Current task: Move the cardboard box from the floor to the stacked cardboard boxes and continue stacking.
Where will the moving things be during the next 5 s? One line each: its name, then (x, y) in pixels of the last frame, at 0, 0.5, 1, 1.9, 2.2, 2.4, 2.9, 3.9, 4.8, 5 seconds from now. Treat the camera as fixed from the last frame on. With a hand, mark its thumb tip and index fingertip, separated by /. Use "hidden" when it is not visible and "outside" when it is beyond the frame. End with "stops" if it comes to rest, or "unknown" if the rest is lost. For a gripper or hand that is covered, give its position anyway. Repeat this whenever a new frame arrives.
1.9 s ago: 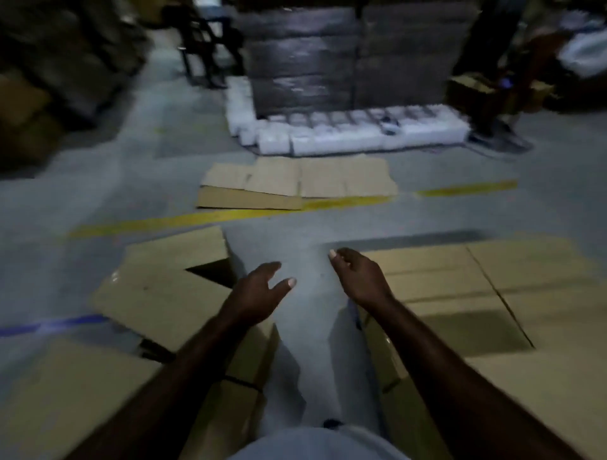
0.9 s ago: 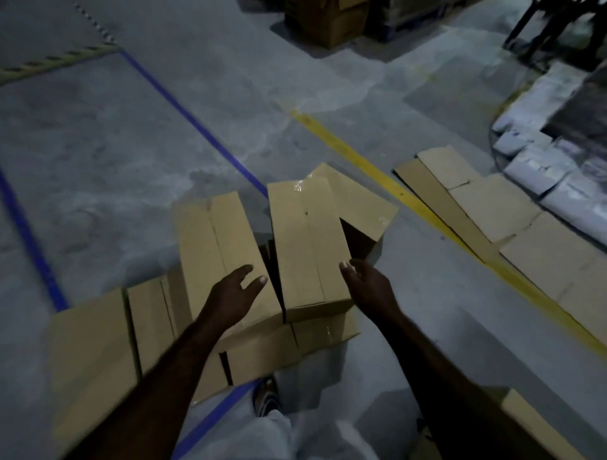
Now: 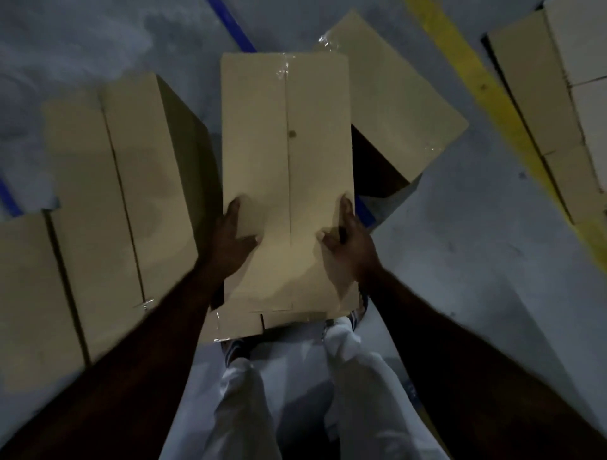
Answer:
taped cardboard box with dark spot: (287, 185) (479, 266) outside outside outside hidden outside outside outside outside
left hand: (260, 237)/(234, 200) (424, 223)/(381, 142) unknown
right hand: (319, 231)/(346, 197) (586, 258)/(603, 201) unknown

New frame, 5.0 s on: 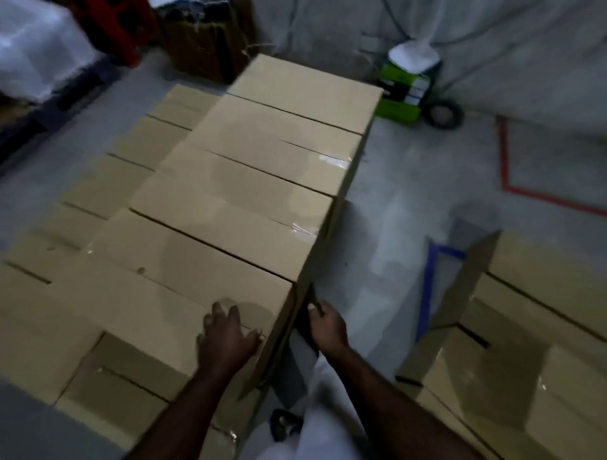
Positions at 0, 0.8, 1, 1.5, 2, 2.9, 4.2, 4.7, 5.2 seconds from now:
taped cardboard box with dark spot: (171, 289) (170, 297) (169, 292) (172, 296) (175, 295) (176, 307) stops
left hand: (259, 327)/(233, 306) (227, 344)/(174, 345) (227, 347)/(171, 347) (230, 352)/(175, 352) (246, 330)/(212, 315) (312, 299)/(305, 274) outside unknown
right hand: (308, 303)/(306, 306) (270, 279)/(273, 278) (267, 273)/(266, 271) (269, 270)/(267, 268) (322, 256)/(317, 263) (341, 261)/(330, 281) outside unknown

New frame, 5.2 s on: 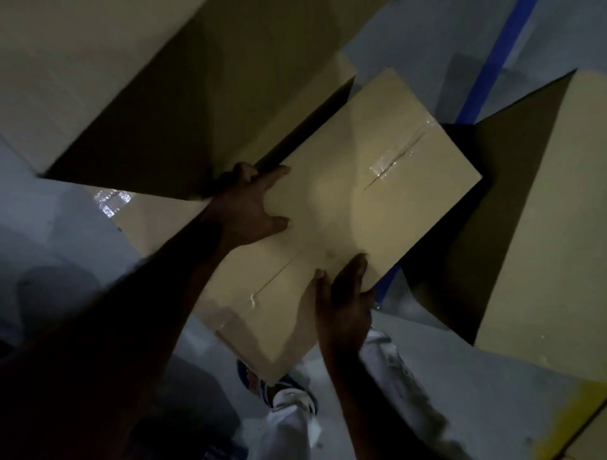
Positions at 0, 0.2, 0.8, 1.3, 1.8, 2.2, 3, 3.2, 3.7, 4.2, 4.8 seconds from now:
taped cardboard box with faint spot: (332, 228) (336, 298) hidden hidden hidden hidden hidden hidden hidden outside outside
left hand: (292, 221)/(285, 168) (317, 260)/(306, 189) unknown
right hand: (323, 273)/(361, 261) (371, 307)/(414, 279) unknown

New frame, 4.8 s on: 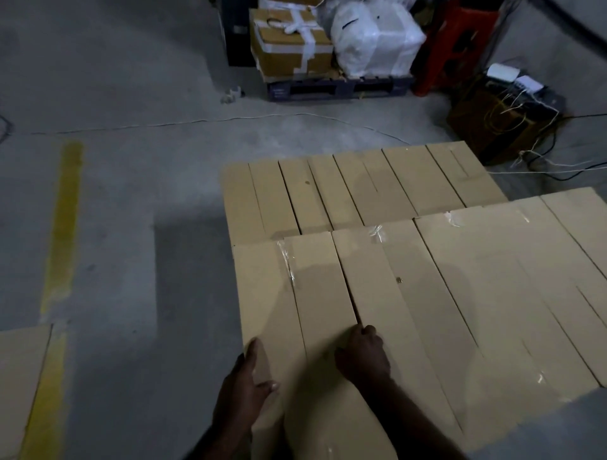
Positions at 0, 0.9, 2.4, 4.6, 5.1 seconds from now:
taped cardboard box with faint spot: (305, 346) (306, 359) (304, 353) hidden hidden
left hand: (280, 381)/(247, 336) (308, 324)/(298, 306) (332, 259)/(330, 244) unknown
right hand: (340, 346)/(357, 328) (362, 453)/(390, 442) (374, 454)/outside unknown

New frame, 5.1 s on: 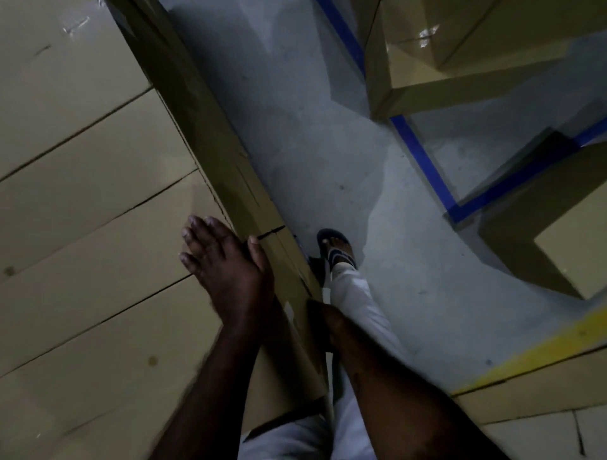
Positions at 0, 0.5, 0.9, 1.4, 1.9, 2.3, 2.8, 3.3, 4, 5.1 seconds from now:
taped cardboard box with faint spot: hidden (205, 367) (191, 353) (194, 350) (196, 351) (196, 350) (206, 352) (201, 349) (193, 351) (233, 436)

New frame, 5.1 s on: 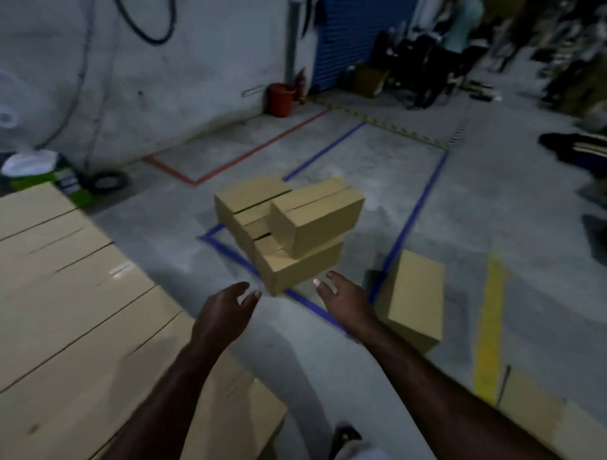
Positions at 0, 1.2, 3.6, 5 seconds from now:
plain taped cardboard box: (414, 299) (414, 299) (447, 252) outside
left hand: (258, 291)/(247, 286) (434, 240)/(420, 247) (450, 234)/(425, 244) unknown
right hand: (314, 280)/(327, 273) (503, 259)/(498, 272) (470, 214)/(438, 206) unknown

